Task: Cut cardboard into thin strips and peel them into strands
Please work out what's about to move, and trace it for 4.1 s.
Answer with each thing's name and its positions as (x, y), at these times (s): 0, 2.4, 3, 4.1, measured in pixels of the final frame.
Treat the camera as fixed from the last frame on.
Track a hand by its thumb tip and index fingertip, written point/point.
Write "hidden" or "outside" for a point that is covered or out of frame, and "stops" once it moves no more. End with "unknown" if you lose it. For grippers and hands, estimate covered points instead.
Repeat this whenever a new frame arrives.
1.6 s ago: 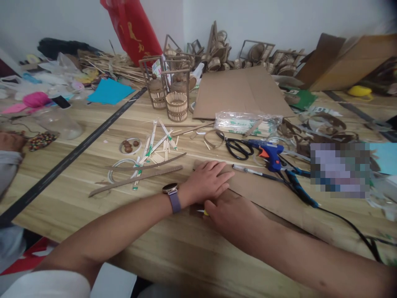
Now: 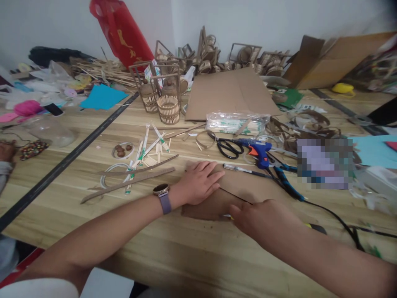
yellow and black utility knife: hidden (309, 229) (317, 230) (354, 230)
wide cardboard strip: (245, 189) (241, 193) (244, 180) (232, 178)
left hand: (219, 185)/(222, 173) (220, 193)/(223, 175) (224, 173)/(219, 157) (181, 199)/(183, 187)

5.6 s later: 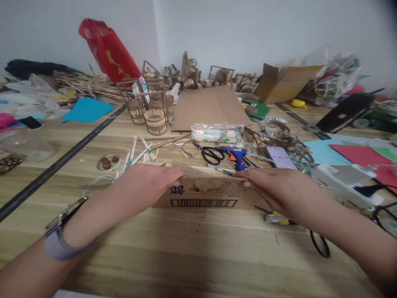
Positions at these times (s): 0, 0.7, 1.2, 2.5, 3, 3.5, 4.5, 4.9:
yellow and black utility knife: (282, 219) (282, 219) (282, 219) hidden hidden (301, 260) (283, 242) (275, 219)
small cardboard sheet with barcode: (203, 190) (208, 201) (198, 217) (193, 222) (194, 223) (194, 223) (194, 220) (191, 203)
left hand: (173, 178)/(176, 181) (178, 203)/(178, 203) (151, 260)/(172, 238) (161, 257)/(173, 248) (161, 259)/(173, 248) (161, 260)/(173, 249) (201, 259)/(220, 242) (201, 233)/(217, 221)

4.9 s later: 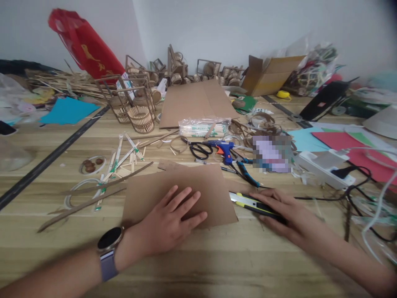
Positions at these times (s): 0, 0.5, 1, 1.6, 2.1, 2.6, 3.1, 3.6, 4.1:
yellow and black utility knife: (258, 207) (262, 221) (258, 216) (255, 226) (253, 214) (251, 219) (251, 222) (253, 226) (252, 232)
left hand: (190, 227)/(205, 214) (190, 240)/(205, 221) (190, 225)/(204, 209) (192, 224)/(205, 208) (184, 204)/(196, 193) (185, 204)/(197, 191) (185, 203)/(197, 191) stops
right hand: (261, 214)/(245, 196) (270, 229)/(250, 210) (266, 224)/(247, 207) (257, 233)/(248, 217) (250, 218)/(242, 202) (250, 223)/(244, 207) (252, 228)/(246, 210) (250, 231)/(246, 212) (250, 236)/(246, 216)

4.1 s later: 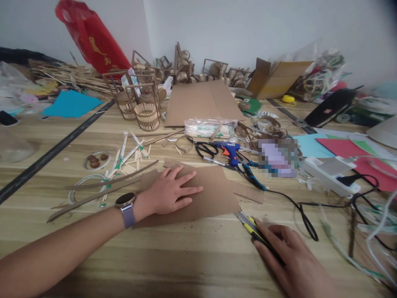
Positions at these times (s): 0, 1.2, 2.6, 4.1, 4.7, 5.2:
yellow and black utility knife: (258, 235) (256, 220) (225, 222) (210, 214) (183, 212) (238, 225)
small cardboard sheet with barcode: (187, 195) (199, 252) (187, 248) (187, 247) (181, 248) (190, 245)
left hand: (191, 200)/(202, 190) (205, 277)/(216, 267) (206, 265)/(213, 253) (206, 273)/(212, 258) (209, 277)/(211, 257) (207, 270)/(210, 258)
right hand: (257, 239)/(252, 219) (255, 223)/(249, 219) (241, 220)/(235, 228) (231, 222)/(218, 219) (199, 220)/(193, 217) (262, 226)/(247, 231)

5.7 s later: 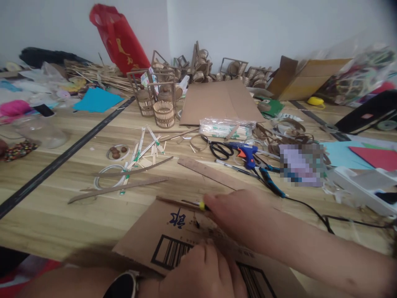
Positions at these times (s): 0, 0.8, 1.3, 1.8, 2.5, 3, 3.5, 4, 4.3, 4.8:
yellow and black utility knife: (203, 206) (168, 201) (168, 203) (170, 203) (241, 175) (260, 190) stops
small cardboard sheet with barcode: (198, 242) (195, 245) (191, 247) (191, 244) (267, 206) (204, 157) (220, 162) (205, 172) (205, 182) (201, 173)
thin cardboard strip: hidden hidden hidden hidden (245, 232) (218, 200) (260, 189) (319, 210) (270, 164) (203, 157)
left hand: (224, 275)/(226, 258) (220, 275)/(224, 264) (225, 273)/(224, 264) (230, 270)/(225, 266) (224, 210)/(211, 203) (203, 121)/(190, 129) (219, 128)/(209, 140) (211, 144)/(199, 150) (215, 158)/(211, 163) (221, 200)/(222, 200)
right hand: (219, 213)/(213, 213) (181, 208)/(177, 209) (179, 225)/(175, 223) (185, 210)/(178, 209) (240, 180)/(234, 176) (257, 183)/(243, 184) (197, 244)/(204, 259) (200, 255)/(213, 274) (213, 216)/(224, 237) (220, 206)/(219, 215)

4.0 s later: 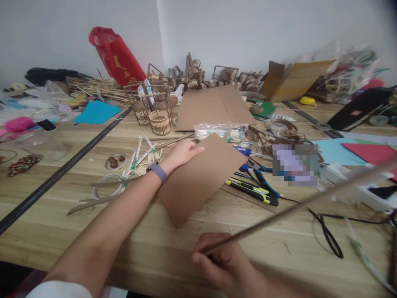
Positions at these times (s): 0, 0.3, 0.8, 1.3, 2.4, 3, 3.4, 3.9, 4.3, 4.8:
small cardboard sheet with barcode: (200, 176) (200, 187) (195, 178) stops
thin cardboard strip: (298, 207) (252, 165) (192, 163) (198, 165) (199, 171) (197, 171) stops
left hand: (204, 148)/(192, 155) (207, 163)/(204, 167) (213, 203)/(215, 203) (208, 192)/(210, 197) (210, 203)/(211, 204) (209, 201)/(208, 203) (207, 199)/(206, 201) stops
right hand: (190, 258)/(205, 277) (205, 220)/(217, 240) (215, 209)/(214, 219) (213, 214)/(209, 213) (207, 218)/(206, 217) (211, 215)/(206, 217) (212, 214)/(208, 219) (212, 216)/(208, 220) (211, 214)/(208, 220) (212, 213)/(207, 216)

